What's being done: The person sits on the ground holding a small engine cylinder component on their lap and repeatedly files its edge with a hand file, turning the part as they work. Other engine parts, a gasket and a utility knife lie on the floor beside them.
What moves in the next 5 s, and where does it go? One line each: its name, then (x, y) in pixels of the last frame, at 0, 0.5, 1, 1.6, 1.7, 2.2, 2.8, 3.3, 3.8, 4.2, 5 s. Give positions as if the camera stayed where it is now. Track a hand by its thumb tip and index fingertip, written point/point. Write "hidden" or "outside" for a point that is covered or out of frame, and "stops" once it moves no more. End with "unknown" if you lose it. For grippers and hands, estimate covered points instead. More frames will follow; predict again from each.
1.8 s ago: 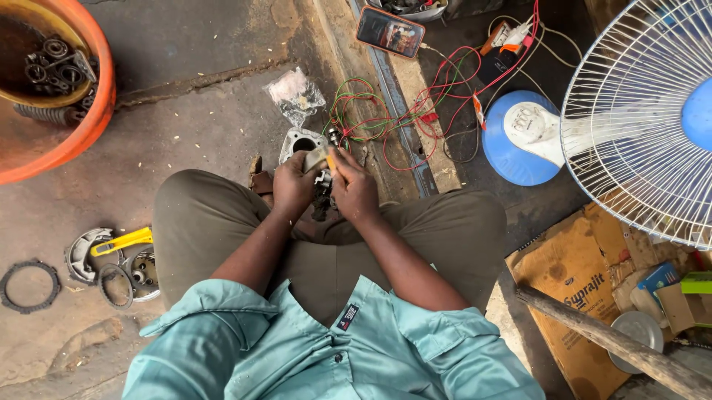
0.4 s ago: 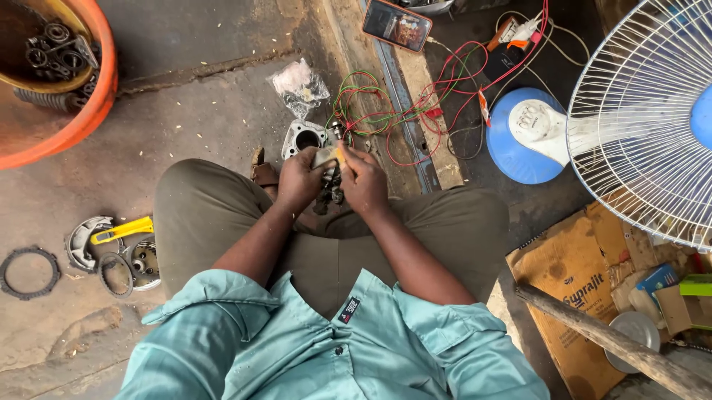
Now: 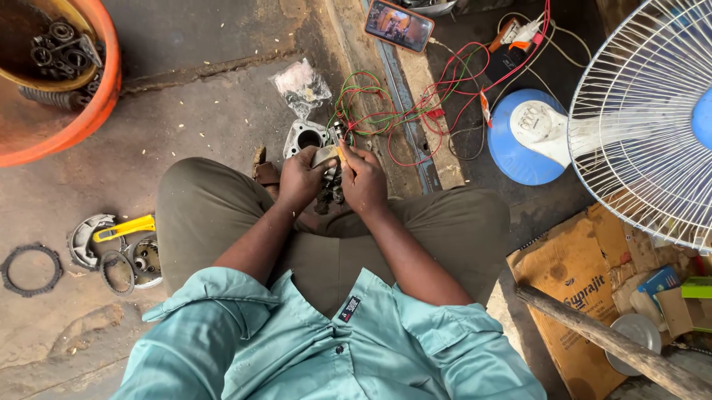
flat grey sharpening stone: (324, 156) (328, 161) (329, 160) (326, 158) (327, 158) (324, 155) (326, 158) (325, 160) (333, 168) (326, 157) (330, 167)

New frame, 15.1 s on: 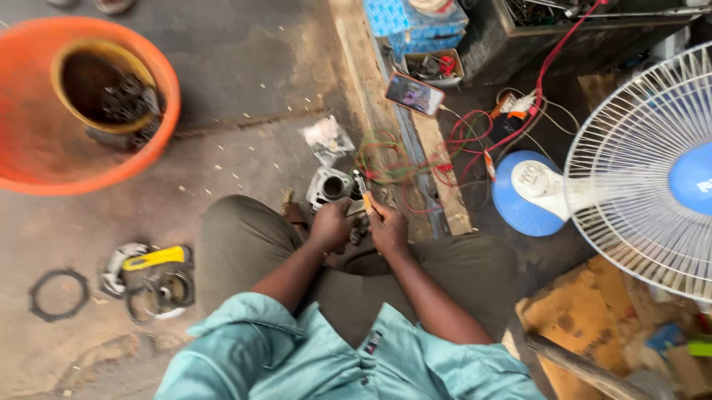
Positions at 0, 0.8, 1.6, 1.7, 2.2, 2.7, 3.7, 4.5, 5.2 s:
left hand: (363, 219)/(354, 213) (360, 209)/(354, 206) (365, 215)/(358, 208) (364, 214)/(356, 209) (359, 204)/(349, 200) (361, 210)/(351, 206) stops

